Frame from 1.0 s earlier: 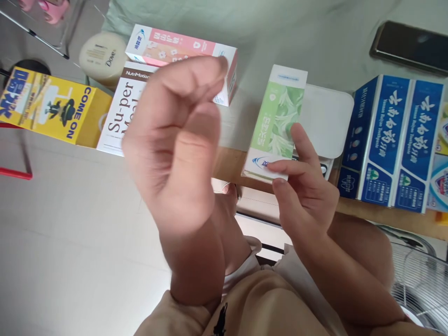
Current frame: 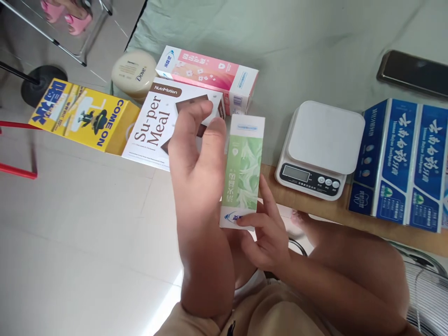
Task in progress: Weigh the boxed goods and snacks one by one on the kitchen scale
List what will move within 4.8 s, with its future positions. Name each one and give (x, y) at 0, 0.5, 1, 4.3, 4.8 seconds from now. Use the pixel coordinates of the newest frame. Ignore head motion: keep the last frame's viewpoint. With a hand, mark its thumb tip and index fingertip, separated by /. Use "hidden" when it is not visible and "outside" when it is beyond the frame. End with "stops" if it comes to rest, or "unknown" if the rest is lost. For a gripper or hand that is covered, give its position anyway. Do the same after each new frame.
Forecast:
green and white toothpaste box: (242, 172) (236, 149) (235, 143) (227, 146) (227, 146)
green and white toothpaste box: hidden hidden hidden outside (408, 130)
left hand: (212, 121)/(219, 110) (225, 115)/(222, 109) (234, 113)/(224, 112) unknown
right hand: (243, 226)/(236, 226) (234, 206)/(222, 178) (222, 201)/(216, 167) outside (355, 191)/(374, 141)

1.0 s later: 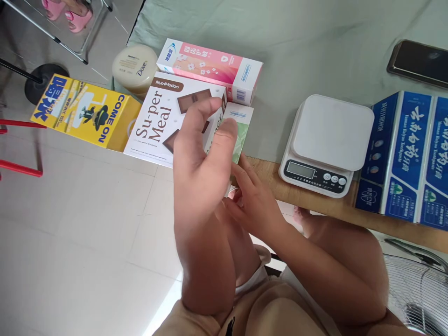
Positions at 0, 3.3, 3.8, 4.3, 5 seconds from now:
green and white toothpaste box: hidden hidden (422, 124) (401, 141) (396, 138)
right hand: (225, 199)/(218, 164) outside (363, 188)/(384, 136) (396, 183)/(434, 135) (371, 191)/(376, 148)

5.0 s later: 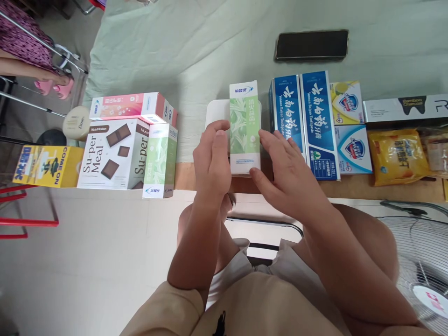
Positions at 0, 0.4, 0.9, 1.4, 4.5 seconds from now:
green and white toothpaste box: (245, 128) (241, 129) (242, 128) (244, 117) (147, 159)
left hand: (220, 124)/(234, 126) (207, 129)/(220, 128) unknown
right hand: (251, 171)/(252, 136) (266, 159)/(269, 129) (250, 169)/(248, 143) (246, 177)/(240, 150) (155, 202)/(148, 176)

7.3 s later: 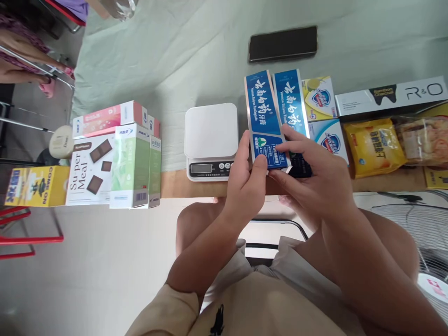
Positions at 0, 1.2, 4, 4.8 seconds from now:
blue Yunnan Baiyao toothpaste box: (264, 119) (201, 124) (158, 156) (157, 157)
left hand: (261, 150)/(253, 128) (189, 152)/(186, 139) (86, 167)/(105, 175) (94, 174)/(94, 178)
right hand: (271, 169)/(271, 150) (230, 175)/(224, 147) (167, 202)/(169, 170) (165, 206)/(163, 173)

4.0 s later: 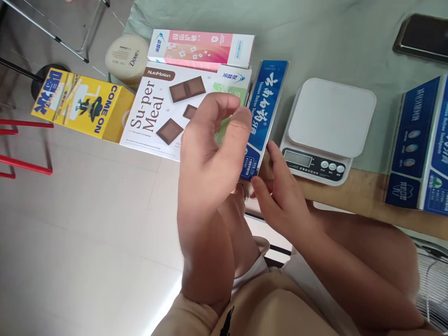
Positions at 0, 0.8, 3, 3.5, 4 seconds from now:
blue Yunnan Baiyao toothpaste box: (424, 145) (424, 145) (372, 76) (340, 93) (404, 107)
left hand: (254, 88)/(249, 114) (245, 106)/(252, 112) (388, 148)/(399, 76) (372, 105)/(318, 76) (441, 124)/(396, 102)
right hand: (253, 178)/(264, 139) (248, 181)/(260, 141) (373, 188)/(397, 139) (358, 165)/(373, 134) (432, 169)/(447, 143)

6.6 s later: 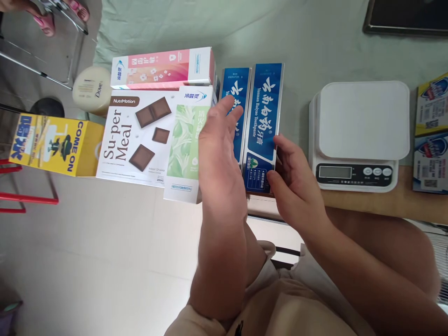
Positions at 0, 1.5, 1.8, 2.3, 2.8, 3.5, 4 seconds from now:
blue and white Safeguard soap box: (432, 163) (432, 163) outside outside outside (428, 114) (433, 111)
right hand: (269, 172)/(270, 139) outside outside outside outside (428, 159)/outside (366, 166)/(391, 117)

